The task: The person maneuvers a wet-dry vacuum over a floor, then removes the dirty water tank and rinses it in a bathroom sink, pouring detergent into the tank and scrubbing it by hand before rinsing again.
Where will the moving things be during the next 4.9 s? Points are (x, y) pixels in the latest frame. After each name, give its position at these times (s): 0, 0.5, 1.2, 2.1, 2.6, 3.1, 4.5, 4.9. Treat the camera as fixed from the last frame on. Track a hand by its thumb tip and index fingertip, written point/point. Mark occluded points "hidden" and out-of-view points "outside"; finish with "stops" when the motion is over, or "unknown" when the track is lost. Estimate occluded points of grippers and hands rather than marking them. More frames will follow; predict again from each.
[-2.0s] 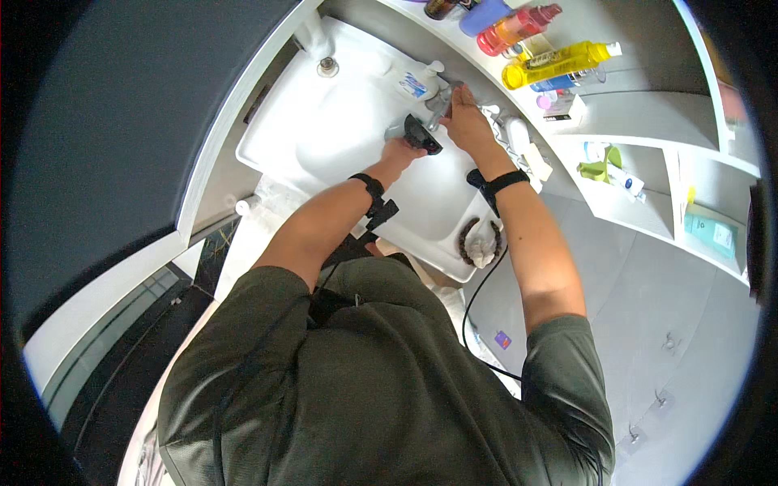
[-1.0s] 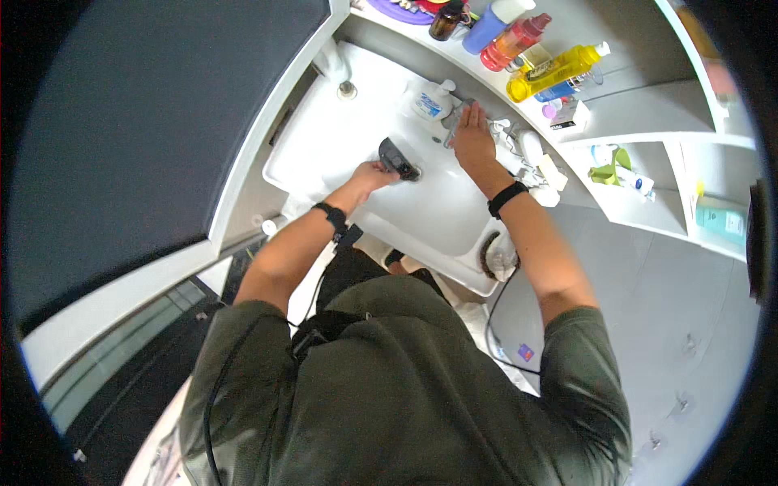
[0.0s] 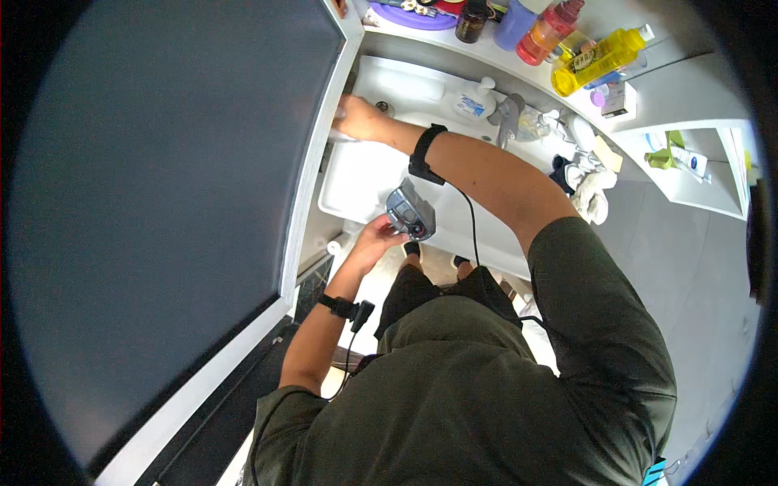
gray translucent vacuum water tank with black lid: (411, 211) (400, 231) (486, 177) stops
white detergent bottle: (340, 126) (398, 169) (572, 277) (556, 264) (547, 248) (536, 242) (546, 228) (540, 222)
white detergent bottle cap: hidden (353, 157) (562, 248) (536, 242) (520, 226) (509, 234) (418, 229) (392, 242)
left hand: (406, 237)/(405, 220) (391, 255)/(393, 239) (478, 188)/(477, 184) (533, 250)/(546, 221) (527, 232)/(511, 208) (515, 241)/(508, 212) (422, 252)/(422, 214) (401, 262)/(395, 233)
right hand: (331, 123)/(324, 106) (419, 183)/(413, 155) (568, 295)/(579, 271) (551, 279)/(561, 249) (538, 262)/(552, 230) (529, 257)/(541, 222) (547, 229)/(558, 205) (540, 219)/(550, 196)

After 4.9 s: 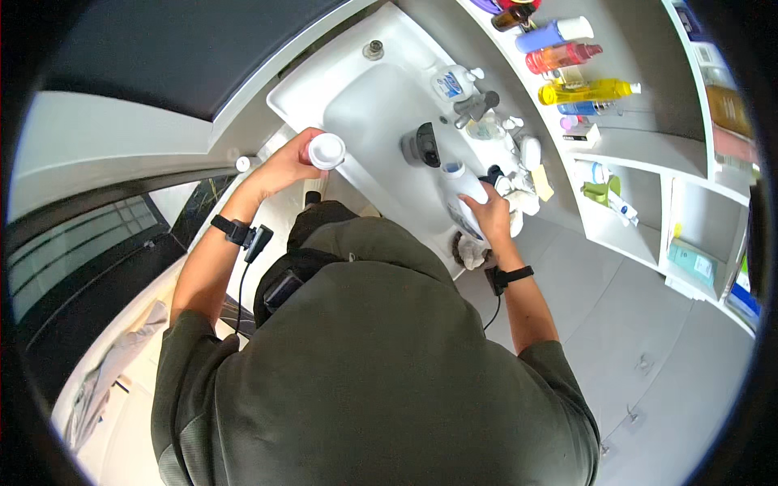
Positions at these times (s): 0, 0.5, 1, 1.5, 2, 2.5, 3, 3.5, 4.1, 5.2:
white detergent bottle: (466, 197) (465, 197) (464, 197) (462, 194) (462, 194) (462, 192) (462, 190) (461, 191) (464, 189) (419, 185)
white detergent bottle cap: (326, 151) (328, 155) (329, 156) (329, 156) (330, 156) (331, 157) (332, 155) (333, 155) hidden (388, 157)

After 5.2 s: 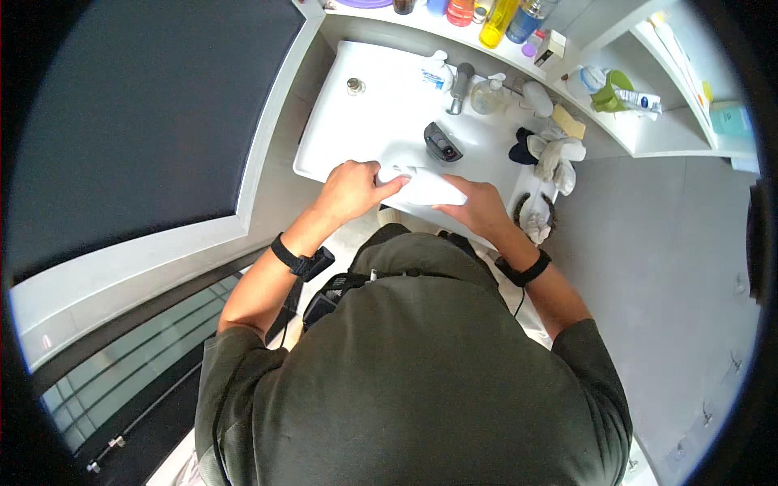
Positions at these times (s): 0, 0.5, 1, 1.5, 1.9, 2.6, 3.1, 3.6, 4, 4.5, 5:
white detergent bottle: (429, 190) (403, 193) (395, 190) (376, 175) (358, 143) (347, 112) (323, 64) (330, 54) stops
white detergent bottle cap: (384, 180) (362, 184) (361, 183) (343, 164) (330, 129) (315, 76) hidden hidden hidden hidden hidden
left hand: (399, 187)/(375, 181) (376, 179)/(353, 186) (368, 198)/(367, 172) (356, 173)/(344, 152) (334, 133)/(323, 115) (315, 207)/(305, 189) (310, 262)/(305, 251) (308, 258)/(305, 248) (316, 251)/(313, 242) (403, 157)/(396, 141) (431, 147)/(433, 151)
right hand: (441, 207)/(446, 177) (417, 208)/(418, 179) (409, 203)/(408, 175) (385, 189)/(384, 162) (363, 152)/(360, 128) (340, 100)/(349, 89) (311, 51)/(322, 34) (323, 44)/(326, 26) (334, 48)/(345, 30) (469, 162)/(474, 159) (485, 134)/(487, 118)

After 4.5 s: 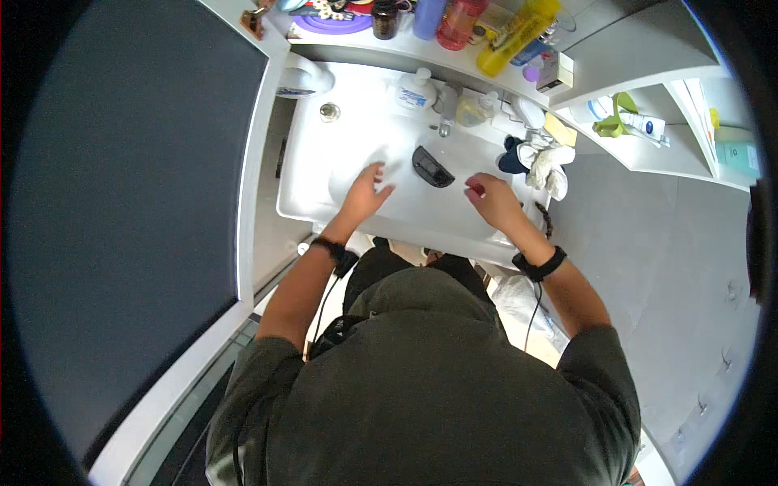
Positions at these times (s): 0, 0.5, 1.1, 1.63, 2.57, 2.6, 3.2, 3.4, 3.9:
gray translucent vacuum water tank with black lid: (432, 166) (431, 165) (430, 138) stops
left hand: (392, 187)/(381, 168) (419, 169)/(420, 172) (430, 147)/(425, 150) stops
right hand: (466, 191)/(471, 186) (480, 158)/(480, 140) (443, 125)/(443, 88) (444, 116)/(444, 96) stops

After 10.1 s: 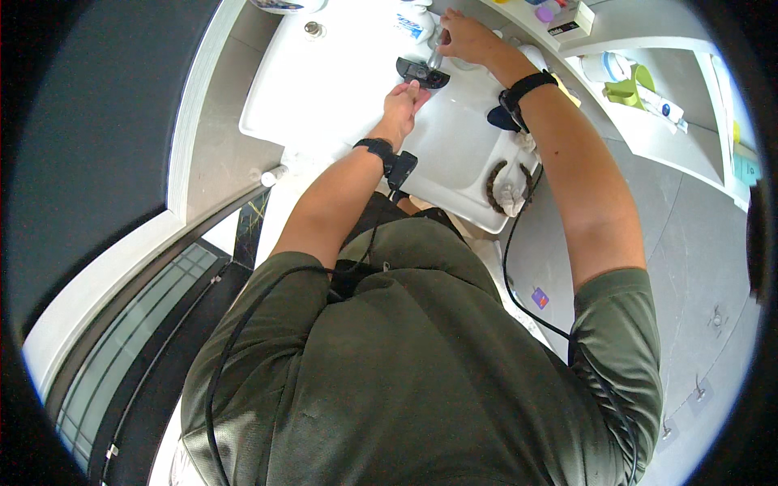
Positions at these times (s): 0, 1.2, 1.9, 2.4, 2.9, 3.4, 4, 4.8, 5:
left hand: (417, 82)/(418, 85) (415, 81)/(413, 85) (419, 77)/(418, 82) (419, 76)/(420, 80) (432, 74)/(429, 77) stops
right hand: (442, 48)/(445, 26) (438, 51)/(442, 30) (439, 50)/(451, 41) (444, 50)/(448, 35) (450, 42)/(453, 22) (446, 48)/(454, 34) stops

